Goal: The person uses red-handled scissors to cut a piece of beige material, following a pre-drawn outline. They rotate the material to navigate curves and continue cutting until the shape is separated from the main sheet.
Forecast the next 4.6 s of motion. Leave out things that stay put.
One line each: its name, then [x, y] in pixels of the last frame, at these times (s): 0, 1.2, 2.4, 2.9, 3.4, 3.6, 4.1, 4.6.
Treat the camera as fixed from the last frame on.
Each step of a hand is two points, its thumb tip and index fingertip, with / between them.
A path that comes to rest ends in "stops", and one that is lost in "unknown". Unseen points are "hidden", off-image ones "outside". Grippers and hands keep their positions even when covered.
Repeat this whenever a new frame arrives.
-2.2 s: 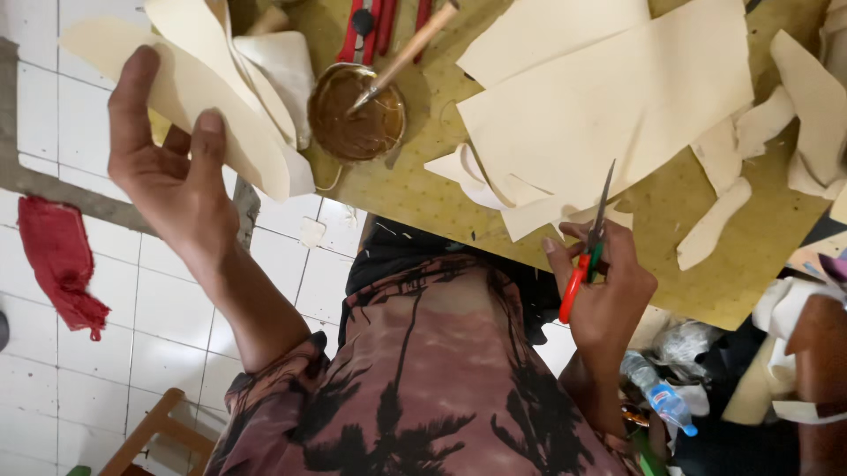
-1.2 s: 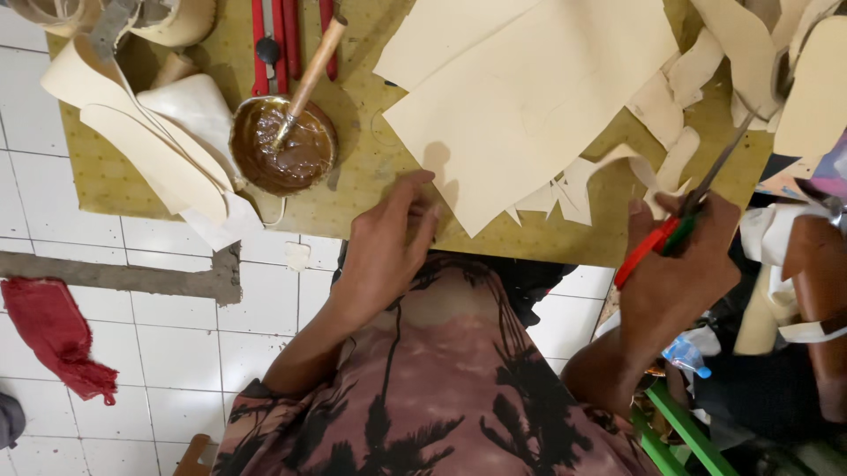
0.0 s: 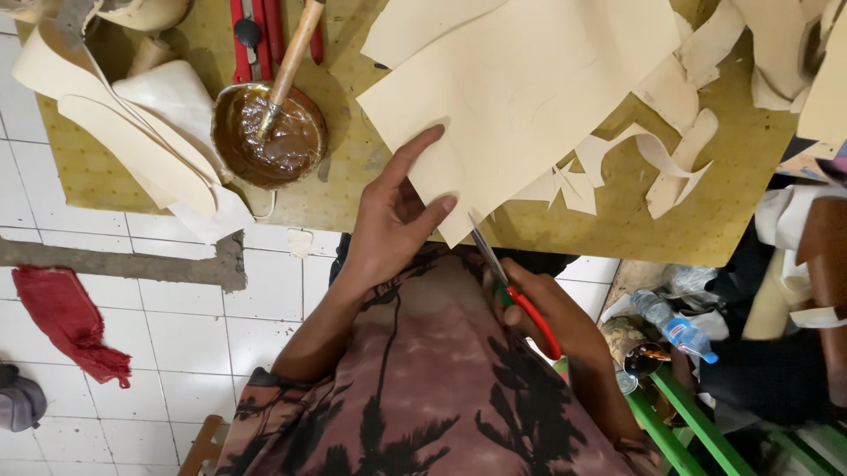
red-handled scissors: [506, 284] [485, 269] [473, 263] [469, 254] [467, 253] [467, 250] [465, 245] [463, 239]
large beige sheet with drawn outlines: [519, 106] [506, 106] [502, 114] stops
left hand: [451, 202]/[439, 131] [437, 228]/[420, 136] [438, 218]/[410, 132] [439, 228]/[410, 135] [431, 201]/[405, 141] [433, 206]/[406, 140] [428, 213]/[399, 142] [429, 215]/[395, 140]
right hand: [501, 324]/[482, 293] [472, 319]/[474, 289] [456, 303]/[464, 285] [456, 287]/[448, 266] [457, 291]/[450, 267] [451, 281]/[446, 259] [457, 283]/[452, 255] [457, 278]/[456, 252]

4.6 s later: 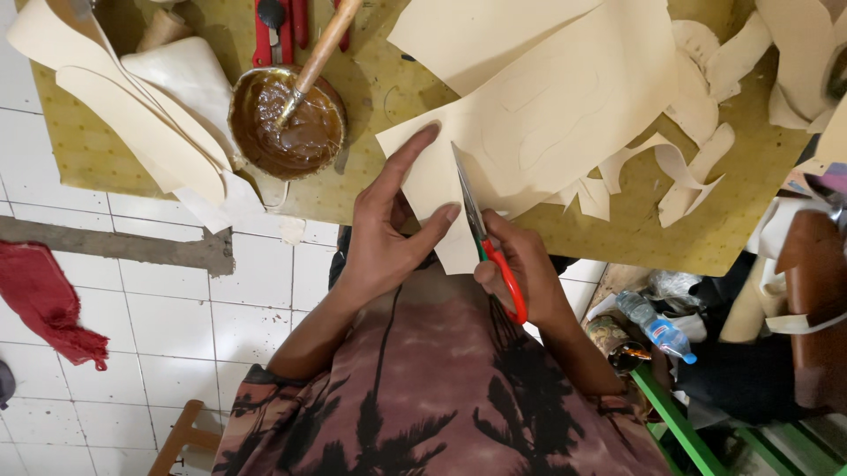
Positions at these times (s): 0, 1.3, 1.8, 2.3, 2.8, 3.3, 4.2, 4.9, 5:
red-handled scissors: [483, 238] [497, 233] [497, 235] [516, 233] [546, 230] [495, 277] stops
large beige sheet with drawn outlines: [543, 116] [569, 111] [576, 106] [560, 115] stops
curved beige cut-out piece: hidden [431, 179] [432, 189] [425, 188] [415, 182] [421, 184] [402, 180] stops
left hand: [458, 215]/[431, 136] [442, 231]/[431, 150] [437, 243]/[443, 162] [454, 242]/[359, 116] [431, 207]/[405, 163] [450, 207]/[412, 167] [455, 203]/[390, 151] [461, 210]/[384, 141] [457, 211]/[383, 139]
right hand: [478, 279]/[472, 251] [496, 278]/[475, 248] [503, 287]/[473, 247] [466, 302]/[487, 228] [527, 285]/[516, 212] [488, 354]/[465, 264] [485, 362]/[457, 272] [484, 353]/[468, 278] [480, 353]/[470, 282]

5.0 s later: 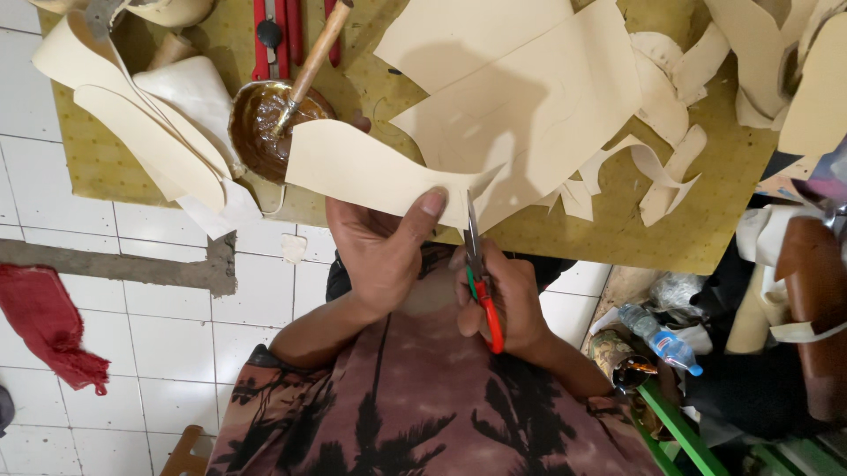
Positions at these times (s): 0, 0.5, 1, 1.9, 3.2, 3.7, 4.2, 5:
red-handled scissors: [478, 272] [489, 277] [495, 285] [496, 290] [500, 293] [503, 297] [504, 302] [513, 295]
curved beige cut-out piece: [379, 173] [378, 167] [382, 168] [420, 150] [433, 177] [440, 199] [450, 217] [473, 228]
left hand: [436, 201]/[366, 137] [451, 214]/[386, 120] [453, 224]/[401, 110] [463, 229]/[448, 161] [465, 237]/[463, 181] [472, 240]/[465, 192] [489, 251]/[475, 198] [493, 259]/[499, 208]
right hand: [463, 339]/[456, 276] [467, 316]/[467, 278] [495, 348]/[476, 291] [501, 355]/[478, 300] [502, 357]/[493, 317] [503, 360]/[490, 316] [505, 362]/[477, 303] [506, 344]/[474, 269]

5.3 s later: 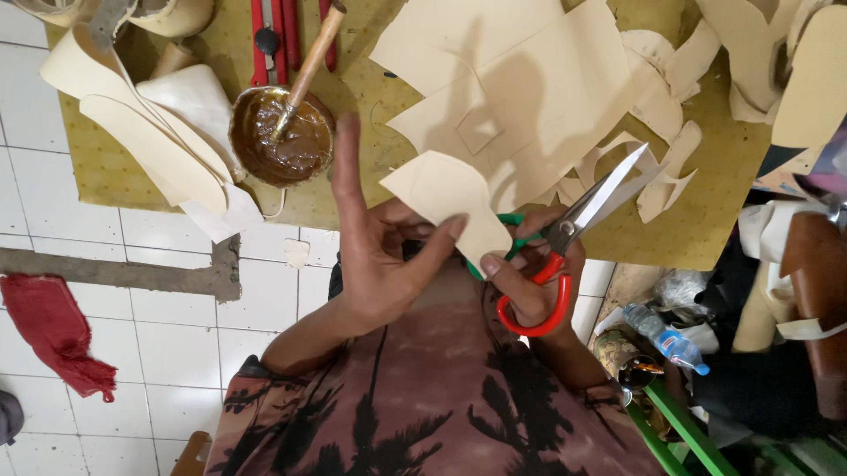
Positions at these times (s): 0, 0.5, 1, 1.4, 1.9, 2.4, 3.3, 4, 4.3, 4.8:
red-handled scissors: [559, 238] [555, 222] [553, 219] [480, 262] [481, 263] [483, 258] [553, 220] [552, 194] [587, 195] [519, 284]
curved beige cut-out piece: [450, 205] [452, 241] [484, 191] [397, 145] [421, 171] [418, 173] [202, 117] [156, 153] stops
left hand: [464, 226]/[351, 134] [458, 256]/[455, 166] [485, 244]/[480, 185] [469, 202]/[447, 158] [466, 213]/[441, 168] [469, 225]/[441, 172] [208, 144]/[161, 82] [437, 231]/[429, 175] [456, 244]/[430, 162] [472, 206]/[464, 149]
right hand: [490, 266]/[524, 245] [488, 254]/[522, 224] [481, 241]/[519, 218] [464, 324]/[454, 252] [458, 326]/[461, 258] [459, 317]/[460, 263] [518, 228]/[538, 208] [519, 198]/[552, 196] [529, 199]/[569, 189] [508, 326]/[497, 287]

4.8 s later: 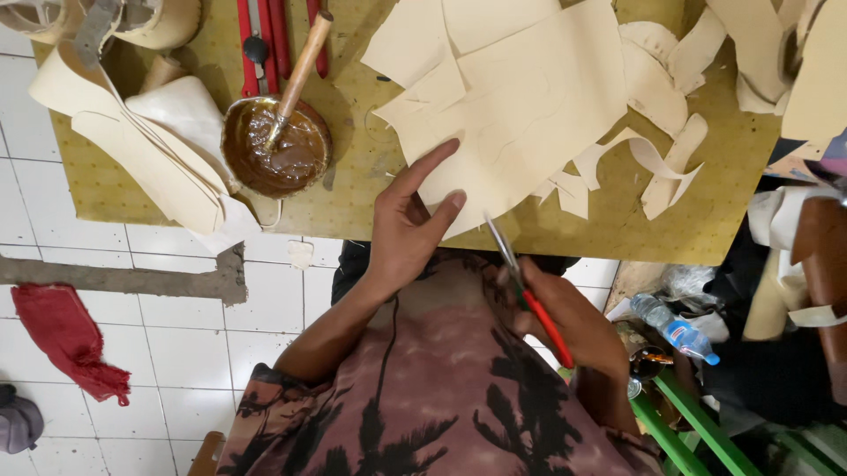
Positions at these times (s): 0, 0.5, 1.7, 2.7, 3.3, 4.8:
red-handled scissors: [521, 287] [499, 273] [498, 263] [502, 258] [505, 260] [490, 259]
large beige sheet with drawn outlines: [510, 116] [530, 107] [521, 102] [509, 122] [513, 123] [520, 112]
left hand: [471, 210]/[461, 151] [475, 221]/[458, 158] [482, 224]/[450, 147] [463, 211]/[432, 127] [457, 221]/[440, 127] [458, 215]/[441, 136]
right hand: [512, 331]/[500, 289] [492, 302]/[474, 278] [495, 292]/[472, 278] [494, 291]/[480, 273] [498, 312]/[485, 278] [483, 310]/[469, 270]

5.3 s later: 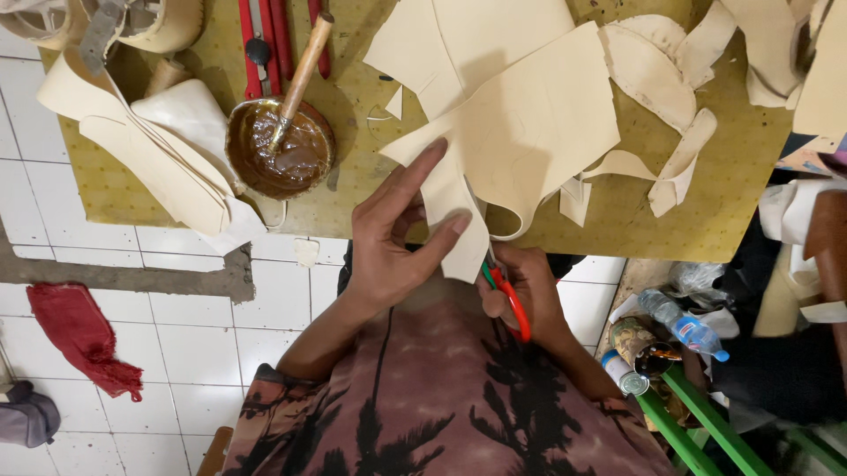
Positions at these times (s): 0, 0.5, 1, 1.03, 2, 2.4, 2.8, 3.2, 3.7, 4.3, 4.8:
red-handled scissors: [494, 270] [503, 284] [500, 278] [500, 277] [503, 249] [495, 254] [500, 257] [503, 259] [502, 268] [492, 264] [492, 275]
large beige sheet with drawn outlines: [525, 128] [533, 128] [536, 124] [536, 124] [540, 117] [532, 114] [534, 114] [534, 113] [535, 118] [533, 122] [502, 139]
wavy beige cut-out piece: [450, 209] [458, 219] [457, 219] [457, 219] [439, 187] [423, 184] [425, 204] [424, 222] [419, 233] [439, 246] [455, 247]
left hand: [466, 222]/[439, 151] [455, 218]/[434, 160] [455, 221]/[435, 160] [454, 221]/[435, 160] [425, 221]/[436, 201] [399, 221]/[429, 194] [409, 228]/[443, 203] [402, 238]/[451, 218] [396, 250]/[443, 231] [434, 250]/[457, 245] [473, 269]/[462, 236]
right hand: [483, 315]/[471, 284] [488, 305]/[481, 294] [466, 297]/[472, 289] [461, 294]/[470, 287] [509, 290]/[471, 253] [506, 313]/[464, 260] [506, 300]/[469, 260] [496, 276]/[466, 259] [482, 315]/[468, 266] [509, 317]/[476, 292] [489, 345]/[455, 233]

